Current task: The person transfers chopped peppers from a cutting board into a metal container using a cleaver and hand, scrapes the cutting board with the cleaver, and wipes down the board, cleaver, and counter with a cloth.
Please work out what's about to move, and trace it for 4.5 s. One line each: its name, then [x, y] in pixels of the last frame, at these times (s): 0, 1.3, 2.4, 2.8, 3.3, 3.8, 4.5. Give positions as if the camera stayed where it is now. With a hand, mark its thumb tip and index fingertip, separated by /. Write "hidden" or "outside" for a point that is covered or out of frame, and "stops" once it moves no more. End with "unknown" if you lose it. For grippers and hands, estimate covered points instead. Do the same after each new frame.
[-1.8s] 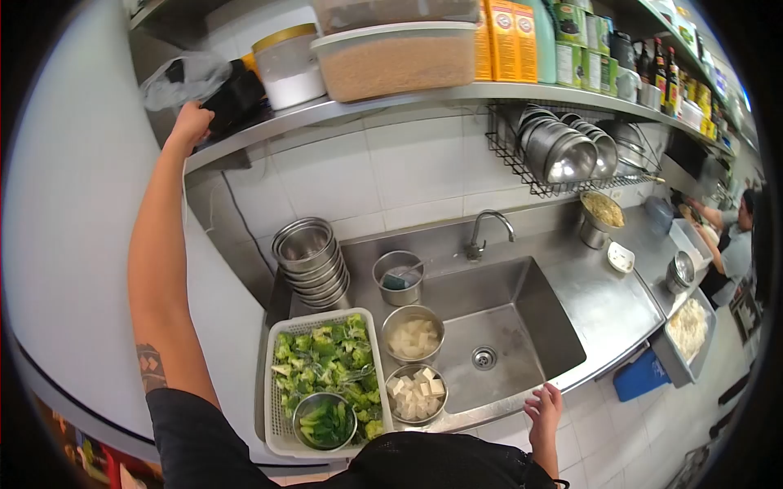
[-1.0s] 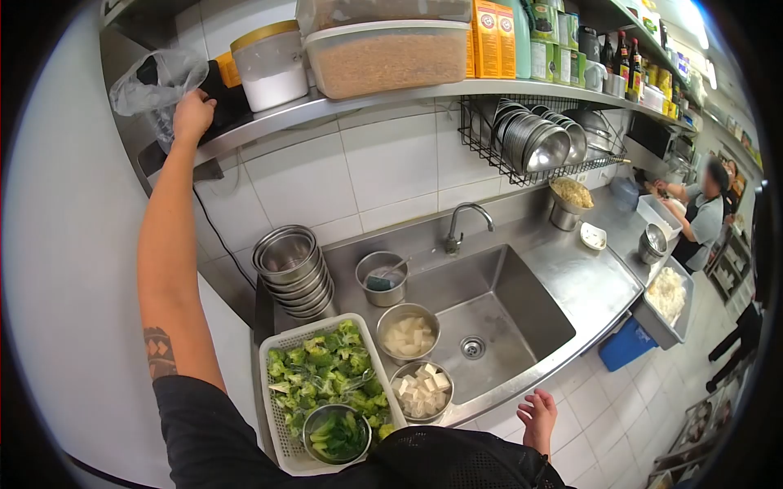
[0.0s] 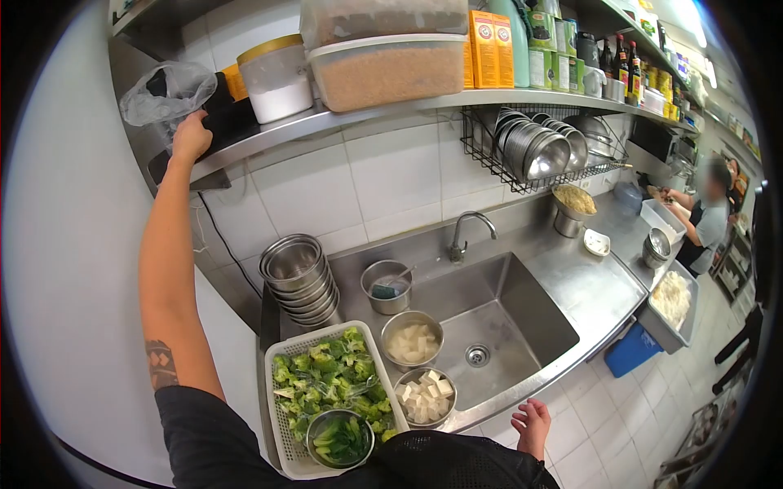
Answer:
white charging cable: [199, 226] [164, 194] [171, 195] [229, 157] hidden hidden hidden
left hand: [205, 126]/[202, 109] [201, 125]/[196, 126] [191, 129]/[191, 118] [376, 218]/[383, 211] unknown
right hand: [529, 401]/[529, 398] [277, 98]/[288, 92] [279, 94]/[293, 75] [401, 264]/[401, 254] outside outside outside

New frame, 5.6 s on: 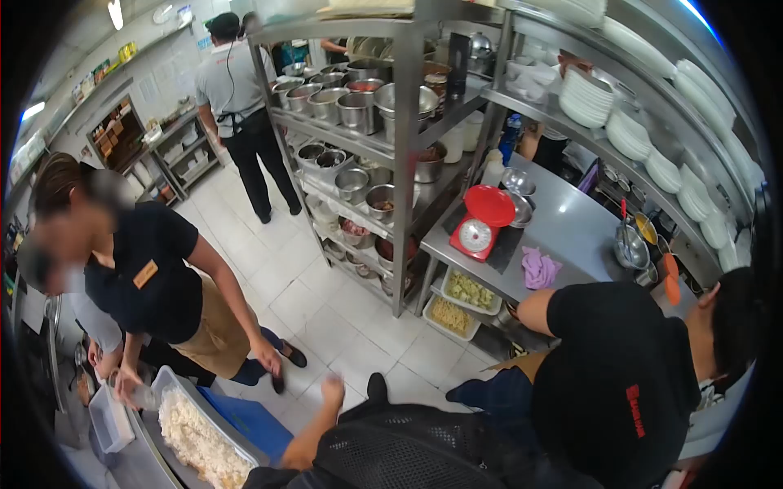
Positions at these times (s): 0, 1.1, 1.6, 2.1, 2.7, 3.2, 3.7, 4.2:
small steel container: hidden [395, 80] [363, 59] [295, 78] [356, 242] [390, 460] outside outside
left hand: [339, 373]/[336, 371] [387, 66]/[387, 69] [346, 44]/[350, 47] [289, 64]/[279, 67] [371, 222]/[361, 203] [406, 450]/[407, 441] outside unknown
right hand: [455, 363]/[459, 359] [641, 344]/[645, 335] [481, 305]/[485, 309] [377, 340]/[379, 343] [365, 402]/[363, 402] outside/[389, 484] outside outside

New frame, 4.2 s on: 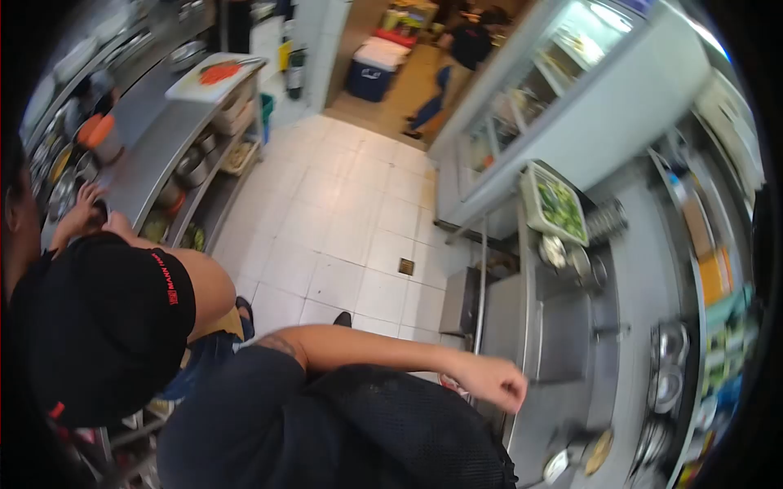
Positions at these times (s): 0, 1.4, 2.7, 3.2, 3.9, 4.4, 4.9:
small steel container: [454, 384] [341, 132] [202, 73] [187, 86] [185, 81] [185, 91] [175, 111]
steel cleaver: [239, 62] [239, 62] [239, 62] [239, 62] [239, 62] [239, 62] [221, 71]
left hand: [515, 410]/[512, 406] [315, 70]/[319, 72] [195, 72]/[194, 74] [185, 88]/[185, 89] [190, 80]/[190, 83] [184, 93]/[184, 93] [180, 110]/[184, 111]
right hand: [442, 375]/[444, 373] [336, 130]/[335, 132] [209, 64]/[213, 63] [196, 77]/[197, 80] [194, 70]/[198, 70] [195, 69]/[199, 70] [245, 69]/[242, 64]

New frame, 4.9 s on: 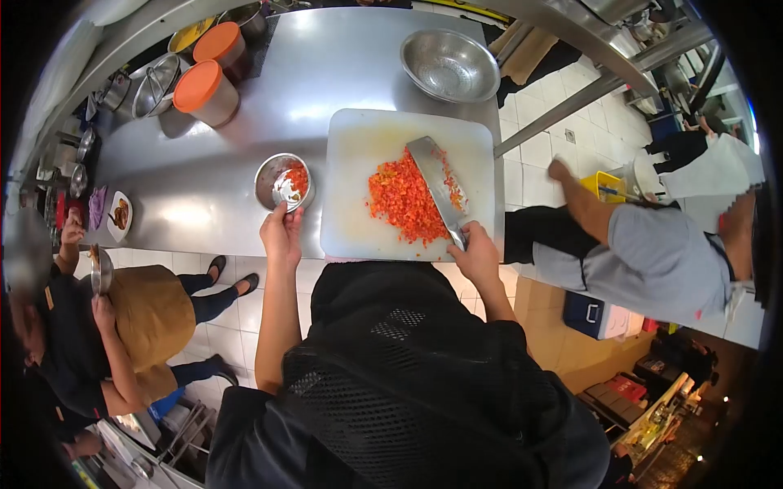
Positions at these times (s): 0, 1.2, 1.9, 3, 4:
steel cleaver: [438, 186] [330, 174] [335, 188] [348, 182] [305, 145]
left hand: [282, 199]/[283, 207] [349, 222]/[322, 156] unknown
right hand: [450, 244]/[466, 227] [351, 204]/[352, 196] [363, 215]/[360, 202] [393, 221]/[403, 201] [326, 164]/[311, 176]

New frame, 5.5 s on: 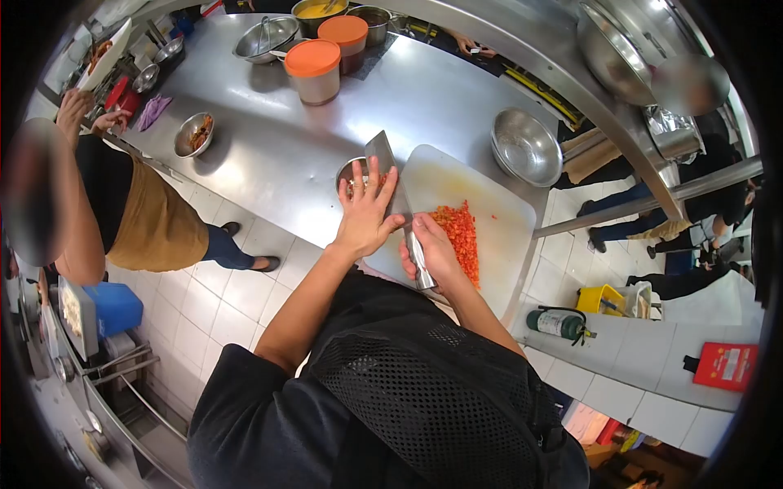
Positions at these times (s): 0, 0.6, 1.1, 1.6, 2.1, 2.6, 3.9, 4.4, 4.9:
steel cleaver: [394, 196] [392, 205] [395, 213] [445, 204] [499, 329] [473, 328] [465, 273] [399, 225] [385, 198]
right hand: [416, 215]/[407, 221] [415, 222]/[408, 231] [418, 233]/[410, 239] [444, 248]/[446, 239] [498, 359]/[490, 355] [463, 359]/[458, 350] [479, 303]/[467, 303] [431, 238]/[423, 249] [404, 182]/[381, 198]

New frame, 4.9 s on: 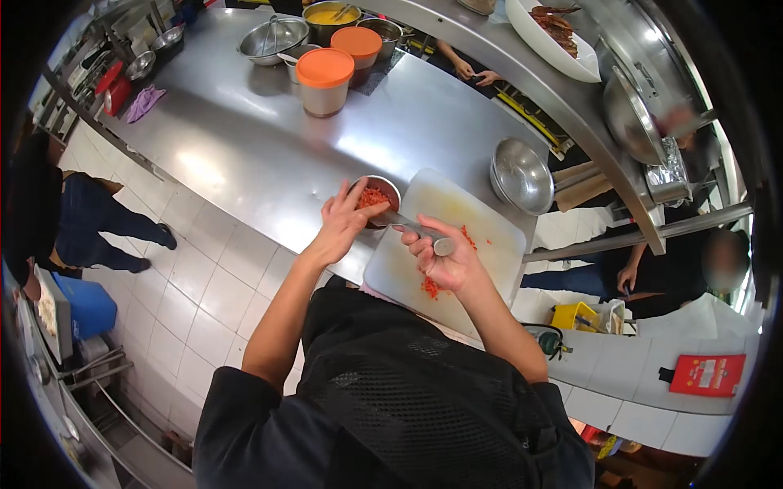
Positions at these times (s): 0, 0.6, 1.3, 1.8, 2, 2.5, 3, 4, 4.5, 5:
steel cleaver: [404, 225] [418, 232] [492, 335] [440, 309] [448, 309] [465, 295] [415, 247] [426, 234] [427, 251] [506, 267]
pile of chopped red peppers: [443, 263] [443, 263] [443, 263] [450, 255] [454, 255] [452, 251] stops
left hand: [365, 210]/[379, 199] [373, 195]/[373, 195] [430, 275]/[425, 239] [446, 294]/[435, 247] [456, 294]/[443, 249] [429, 254]/[421, 228] [350, 196]/[342, 179] [377, 204]/[375, 193] [399, 218]/[402, 200] [398, 208]/[398, 188]
right hand: [423, 211]/[399, 224] [471, 240]/[442, 246] [487, 365]/[476, 365] [445, 334]/[436, 326] [460, 334]/[446, 325] [491, 322]/[471, 310] [451, 254]/[445, 271] [476, 245]/[442, 245] [469, 273]/[442, 269] [501, 318]/[503, 301]

